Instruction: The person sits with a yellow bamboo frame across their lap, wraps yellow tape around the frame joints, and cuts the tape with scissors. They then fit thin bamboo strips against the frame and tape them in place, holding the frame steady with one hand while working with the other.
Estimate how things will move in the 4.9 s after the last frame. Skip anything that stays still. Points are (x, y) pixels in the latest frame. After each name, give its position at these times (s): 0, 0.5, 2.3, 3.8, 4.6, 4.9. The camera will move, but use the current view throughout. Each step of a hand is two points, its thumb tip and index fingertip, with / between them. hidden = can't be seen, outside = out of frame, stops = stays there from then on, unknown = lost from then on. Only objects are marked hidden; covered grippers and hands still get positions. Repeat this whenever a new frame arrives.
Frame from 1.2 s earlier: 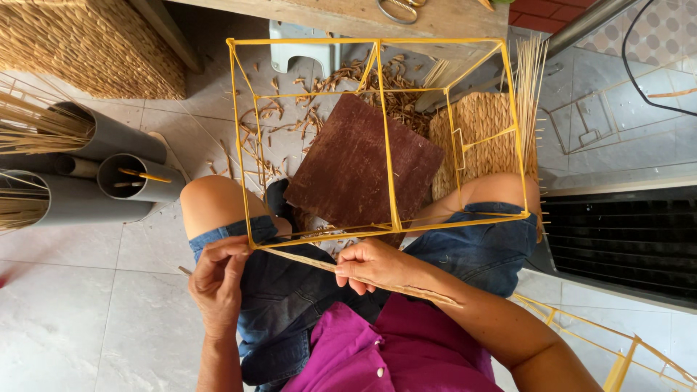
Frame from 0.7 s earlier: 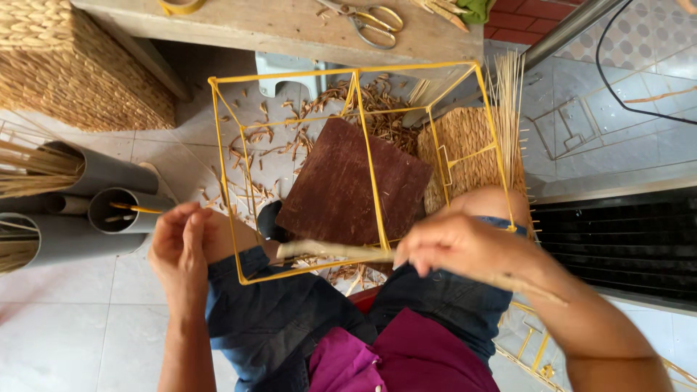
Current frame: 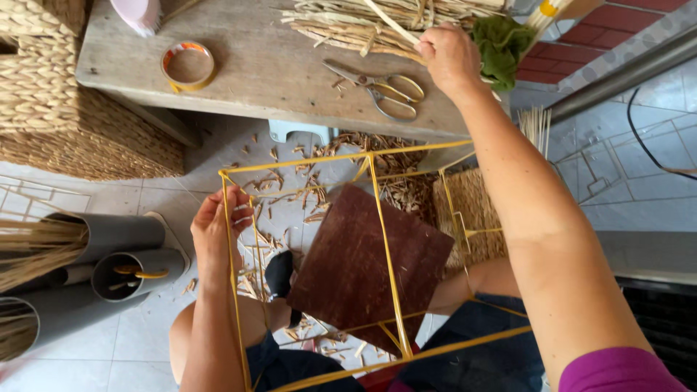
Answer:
yellow box-shaped frame: (387, 256) (377, 231) (375, 231) (372, 234) (374, 247) (374, 258)
pale dried strip: hidden hidden hidden (407, 33) (345, 3) (372, 12)
tied bundle of dried strips: (419, 9) (419, 9) outside (401, 51) stops
right hand: (409, 38)/(415, 38) (390, 39)/(399, 28) (417, 14)/outside (397, 33)/(394, 30) (341, 22)/(341, 19) (375, 4)/(373, 2)

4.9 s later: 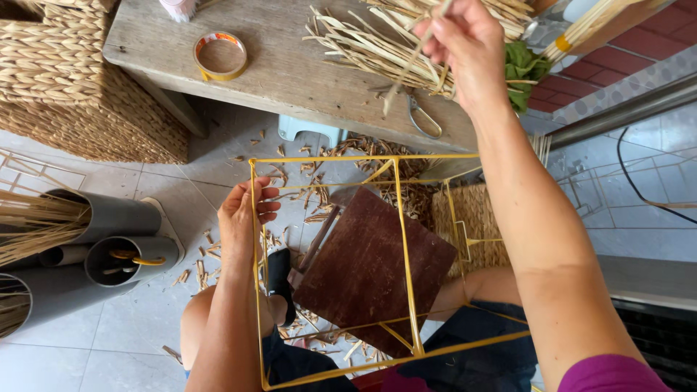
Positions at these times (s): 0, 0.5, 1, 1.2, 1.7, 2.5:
yellow box-shaped frame: (401, 259) (401, 296) (424, 324) (432, 321) (438, 332) (440, 334)
pale dried strip: (432, 27) (522, 254) (582, 323) (594, 329) (599, 353) (606, 365)
left hand: (253, 184)/(266, 182) (249, 234)/(266, 223) (287, 307)/(295, 292) (297, 300)/(305, 282) (288, 313)/(303, 291) (290, 343)/(294, 308)
right hand: (437, 21)/(435, 18) (520, 286)/(515, 276) (562, 346)/(563, 335) (570, 346)/(569, 341) (578, 369)/(576, 363) (583, 383)/(579, 374)

